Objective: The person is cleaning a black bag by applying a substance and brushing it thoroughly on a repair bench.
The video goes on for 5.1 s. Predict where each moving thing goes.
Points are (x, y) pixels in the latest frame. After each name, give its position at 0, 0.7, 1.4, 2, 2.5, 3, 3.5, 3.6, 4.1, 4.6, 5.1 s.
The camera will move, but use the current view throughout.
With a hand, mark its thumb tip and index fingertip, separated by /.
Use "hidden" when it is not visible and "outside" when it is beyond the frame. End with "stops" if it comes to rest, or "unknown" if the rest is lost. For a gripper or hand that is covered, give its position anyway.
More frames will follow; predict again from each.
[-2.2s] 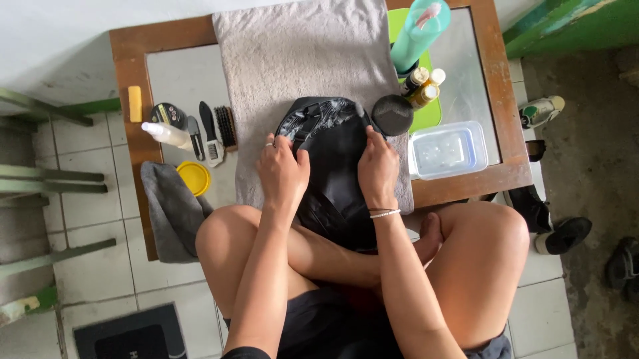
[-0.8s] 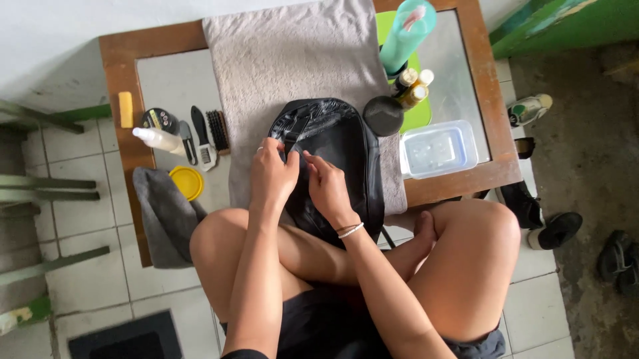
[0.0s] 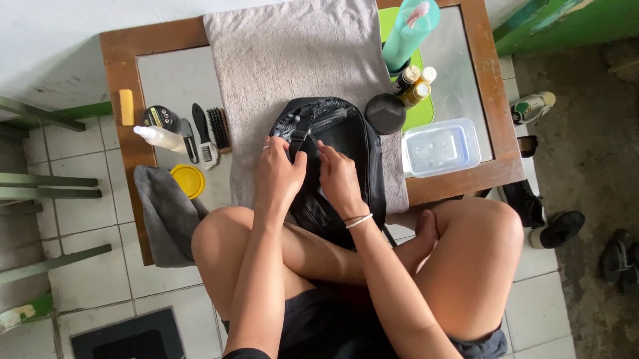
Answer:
white toothbrush: (316, 143) (352, 126) (329, 132) (308, 137) (307, 135) (306, 139) (306, 140) hidden hidden hidden (307, 140)
left hand: (299, 154)/(288, 150) (300, 152)/(289, 151) (303, 149)/(291, 151) (335, 149)/(324, 139) (340, 147)/(326, 134) stops
right hand: (330, 152)/(321, 145) (351, 141)/(347, 131) (332, 143)/(325, 134) (323, 149)/(323, 149) (307, 144)/(314, 152) (309, 147)/(317, 154) (314, 154)/(323, 160) (316, 157)/(326, 162) (317, 155)/(323, 160) (317, 161)/(323, 163) (322, 147)/(327, 150)

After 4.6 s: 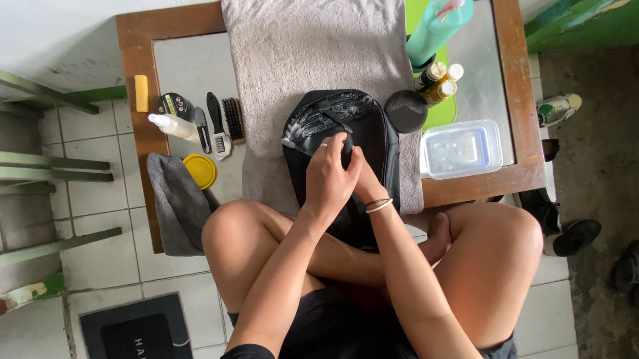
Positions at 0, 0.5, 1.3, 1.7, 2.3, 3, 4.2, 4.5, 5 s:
white toothbrush: hidden (323, 136) (348, 120) (351, 118) (357, 118) (372, 110) (459, 147) (459, 164) (461, 164)
left hand: (356, 149)/(346, 134) (355, 146)/(345, 132) (353, 147)/(347, 131) (352, 147)/(345, 132) (314, 138)/(303, 133) (316, 138)/(306, 130) (312, 156)/(301, 154) (307, 166)/(293, 160) (307, 161)/(281, 148)
right hand: (333, 158)/(339, 160) (339, 144)/(343, 148) (357, 127)/(349, 120) (354, 123)/(357, 123) (360, 116)/(373, 118) (374, 111)/(386, 113) (462, 166)/(463, 156) (464, 176)/(464, 168) (467, 174)/(461, 172)

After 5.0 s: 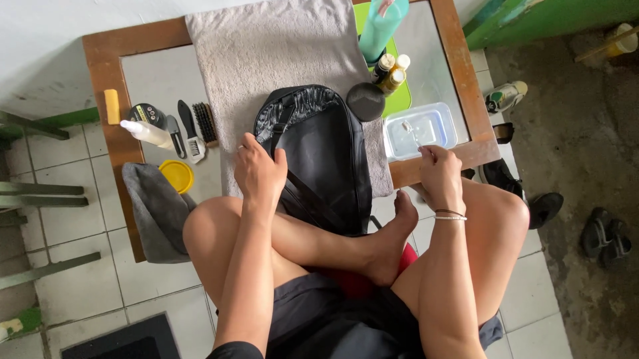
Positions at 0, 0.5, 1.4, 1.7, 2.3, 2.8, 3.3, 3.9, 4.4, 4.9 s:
white toothbrush: (417, 143) (321, 134) (312, 136) (315, 129) (299, 148) (297, 154) (294, 154) (296, 151) (299, 143) (302, 137)
left hand: (276, 153)/(251, 144) (274, 152)/(259, 154) (274, 149)/(252, 147) (276, 149)/(251, 147) (273, 166)/(260, 159) (281, 176)/(268, 182) (276, 175)/(273, 190) (275, 172)/(274, 188) (272, 170)/(273, 186) (269, 168)/(272, 185)
right hand: (423, 151)/(418, 151) (334, 144)/(324, 130) (328, 138)/(319, 133) (327, 139)/(317, 134) (310, 145)/(302, 141) (294, 155)/(291, 152) (294, 154)/(289, 151) (292, 155)/(289, 156) (299, 144)/(296, 144) (311, 132)/(307, 134)

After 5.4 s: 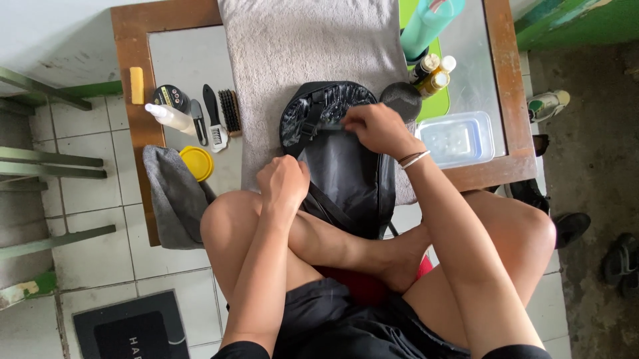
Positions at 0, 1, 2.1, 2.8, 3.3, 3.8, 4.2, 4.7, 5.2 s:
white toothbrush: (339, 127) (355, 124) (374, 114) (380, 100) (390, 97) (390, 104) (384, 105) (385, 119) (370, 122)
right hand: (347, 125)/(344, 128) (363, 118)/(362, 122) (387, 106)/(379, 110) (395, 97)/(388, 101) (402, 96)/(398, 97) (397, 102)/(393, 103) (396, 101)/(392, 103) (396, 120)/(393, 119) (378, 137)/(372, 128)

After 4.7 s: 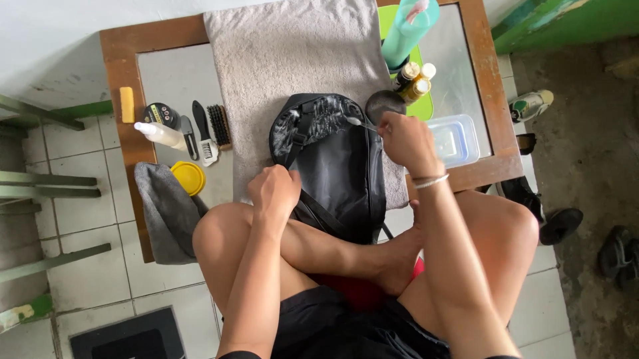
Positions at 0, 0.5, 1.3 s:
white toothbrush: (370, 128) (356, 131) (352, 131)
right hand: (381, 129)/(378, 128) (365, 146)/(359, 138) (351, 140)/(345, 136)

